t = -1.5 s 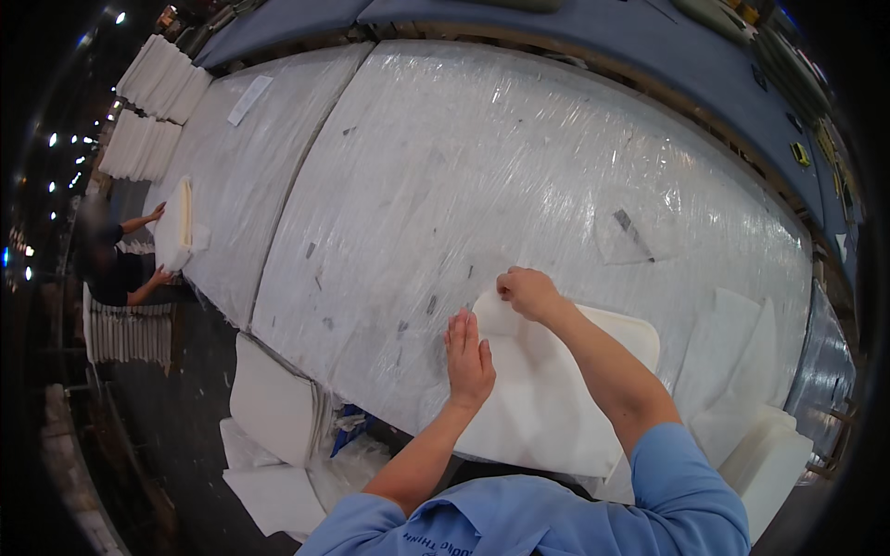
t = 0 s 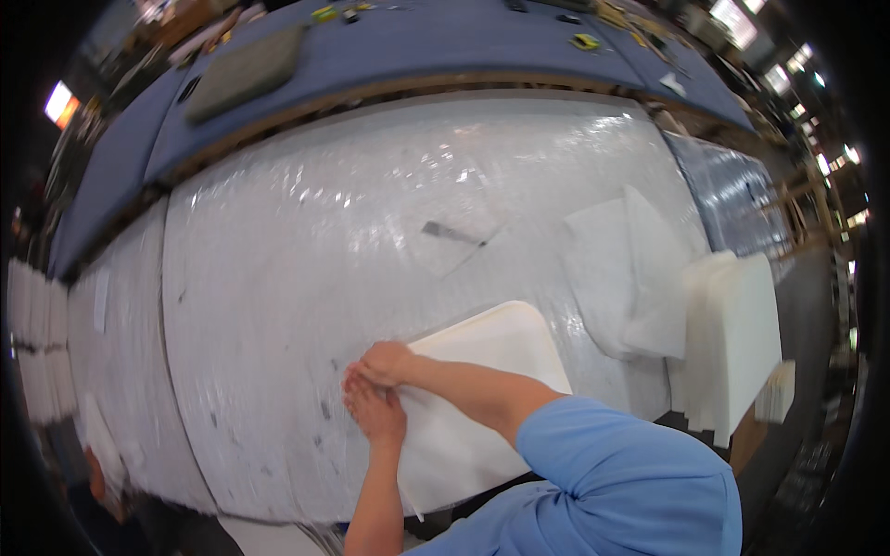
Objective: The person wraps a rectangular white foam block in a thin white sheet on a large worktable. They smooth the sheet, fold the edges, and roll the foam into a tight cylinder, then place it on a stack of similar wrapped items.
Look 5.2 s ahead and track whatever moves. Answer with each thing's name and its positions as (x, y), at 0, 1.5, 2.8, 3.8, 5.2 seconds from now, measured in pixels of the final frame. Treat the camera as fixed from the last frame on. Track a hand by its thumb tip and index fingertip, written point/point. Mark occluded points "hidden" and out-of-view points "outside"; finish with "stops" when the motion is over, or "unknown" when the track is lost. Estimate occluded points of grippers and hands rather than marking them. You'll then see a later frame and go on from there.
left hand: (389, 390)/(353, 372) (579, 231)/(564, 220) (576, 279)/(571, 287) (586, 303)/(576, 303) (571, 327)/(558, 323)
right hand: (353, 369)/(366, 371) (596, 209)/(596, 195) (576, 249)/(576, 228) (591, 276)/(593, 258) (574, 315)/(588, 288)

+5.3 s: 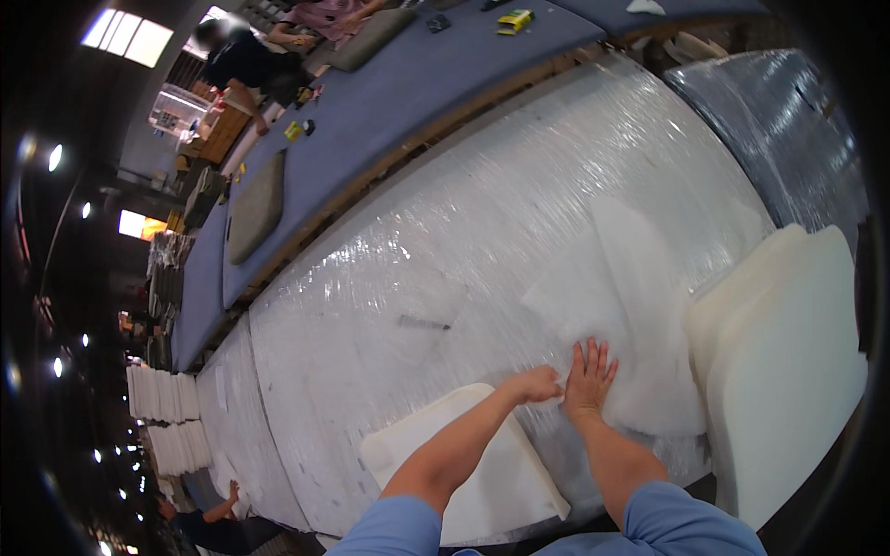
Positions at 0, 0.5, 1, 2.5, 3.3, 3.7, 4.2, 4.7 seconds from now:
small tuft of white batting: (551, 386) (490, 414) (485, 460) (461, 404) (493, 385) (480, 384) (477, 382) (489, 375)
left hand: (562, 394)/(556, 388) (493, 415)/(494, 391) (483, 459)/(484, 443) (432, 413)/(427, 399) (511, 421)/(511, 393) (505, 432)/(498, 405) (504, 419)/(490, 392) (508, 407)/(491, 379)
right hand: (569, 374)/(579, 342) (575, 362)/(581, 333) (500, 442)/(500, 441) (489, 398)/(496, 397) (500, 382)/(501, 369) (469, 376)/(472, 366) (458, 371)/(465, 362) (483, 360)/(490, 358)

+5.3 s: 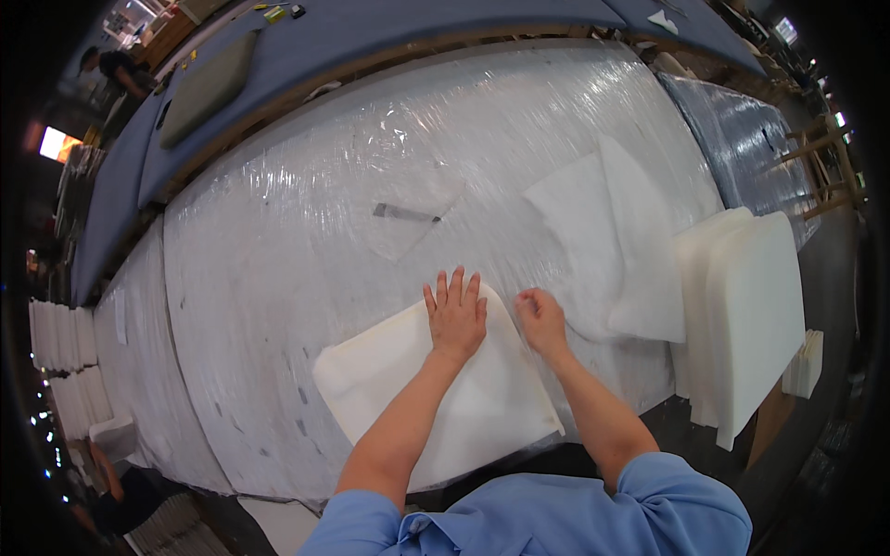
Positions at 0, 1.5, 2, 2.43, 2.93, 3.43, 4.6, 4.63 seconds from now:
left hand: (483, 301)/(474, 272) (496, 310)/(476, 270) (496, 312)/(464, 272) (495, 311)/(457, 271) (493, 311)/(454, 269) (493, 305)/(470, 269) (433, 311)/(429, 312) (433, 310)/(429, 312)
right hand: (517, 301)/(520, 296) (492, 268)/(498, 269) (479, 277)/(486, 282) (460, 267)/(463, 275) (458, 275)/(465, 285) (522, 255)/(520, 277) (442, 302)/(453, 302) (442, 302)/(453, 303)

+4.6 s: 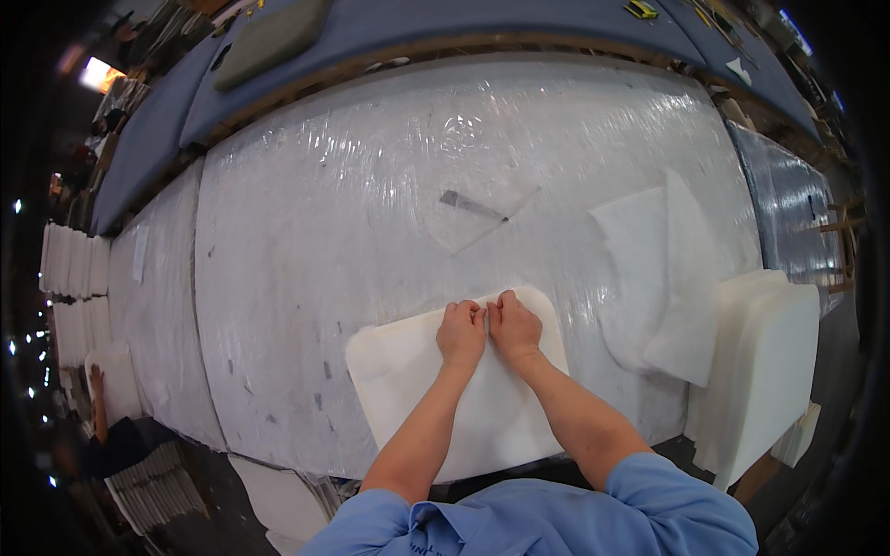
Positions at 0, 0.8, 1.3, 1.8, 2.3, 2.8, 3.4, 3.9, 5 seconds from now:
left hand: (481, 310)/(476, 310) (401, 351)/(393, 349) (368, 311)/(364, 314) (567, 451)/(573, 437) (621, 494)/(624, 482) (626, 542)/(627, 539) (712, 505)/(713, 488) (724, 471)/(715, 457) (636, 536)/(623, 532)
right hand: (491, 303)/(502, 306) (501, 323)/(500, 318) (530, 416)/(523, 409) (558, 466)/(559, 456) (632, 524)/(627, 505) (641, 553)/(640, 546) (716, 508)/(718, 503) (774, 381)/(774, 378) (741, 388)/(744, 369)

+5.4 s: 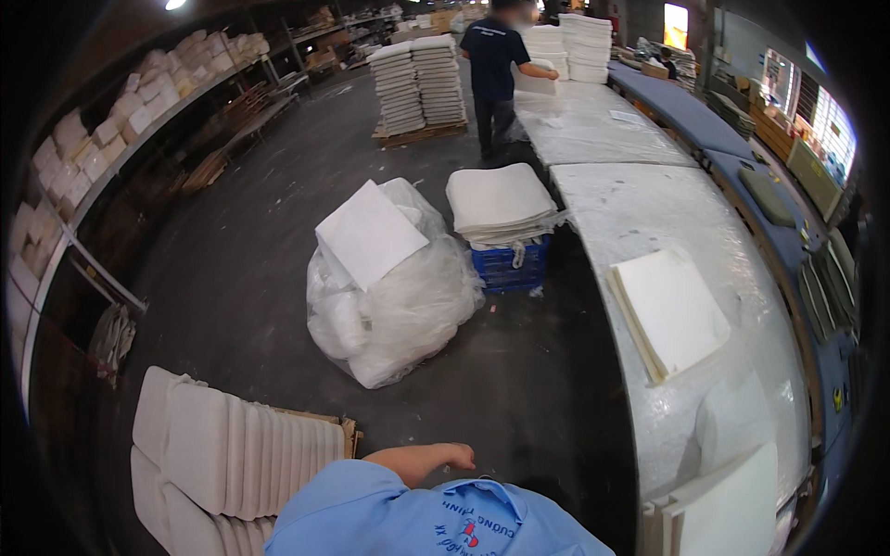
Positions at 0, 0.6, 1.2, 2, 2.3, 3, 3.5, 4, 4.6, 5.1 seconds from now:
rectangular white batting sheet: (370, 234) (370, 234) (370, 234) (366, 236) (364, 233) (344, 183) (398, 183) (433, 224) (476, 218) (417, 252)
left hand: (476, 474)/(470, 467) (447, 344)/(443, 351) (391, 325)/(394, 334) (403, 279)/(403, 286) (407, 282)/(405, 290) (357, 292)/(357, 298) (372, 222)/(388, 228) (412, 208)/(414, 208) (470, 287)/(482, 257) (398, 271)/(402, 262)
right hand: (619, 523)/(629, 519) (603, 323)/(603, 325) (465, 256)/(472, 258) (401, 217)/(403, 218) (392, 220)/(395, 220) (357, 174)/(359, 173) (432, 151)/(435, 149) (509, 307)/(510, 308) (490, 239)/(489, 233) (458, 267)/(457, 251)

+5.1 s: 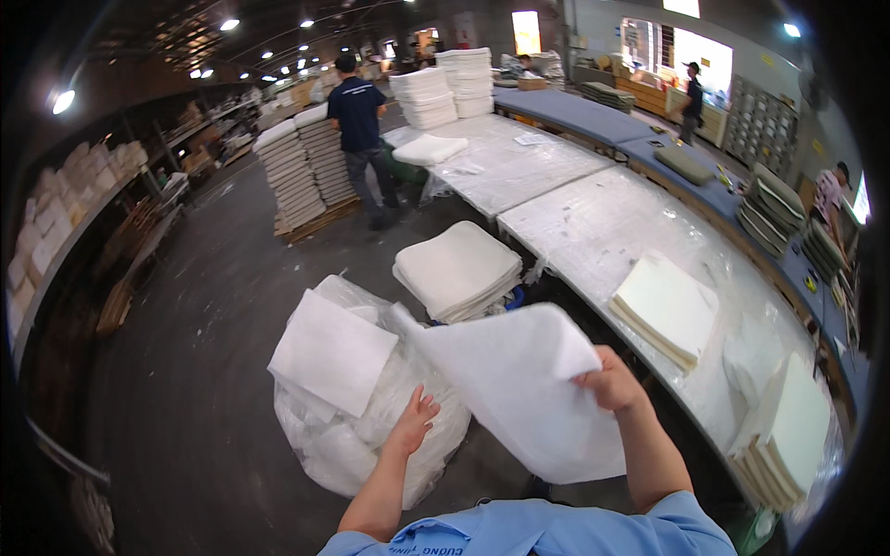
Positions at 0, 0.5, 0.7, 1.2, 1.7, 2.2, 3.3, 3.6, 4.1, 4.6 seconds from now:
rectangular white batting sheet: (528, 389) (552, 397) (571, 382) (622, 359) (673, 324) (695, 254) (672, 274) (672, 280) (671, 280) (677, 276)
left hand: (437, 402)/(423, 386) (462, 354)/(467, 350) (475, 341)/(480, 342) (530, 337)/(528, 341) (576, 287)/(573, 294) (623, 222)/(618, 229) (627, 269)/(622, 276) (627, 281)/(621, 290) (618, 285)/(611, 294) (620, 275)/(615, 282)
right hand: (570, 381)/(557, 365) (640, 361)/(636, 358) (659, 368)/(655, 371) (695, 370)/(690, 371) (719, 351)/(714, 352) (736, 310)/(731, 313) (696, 328)/(699, 337) (690, 339)/(696, 347) (701, 332)/(698, 344) (707, 331)/(704, 341)

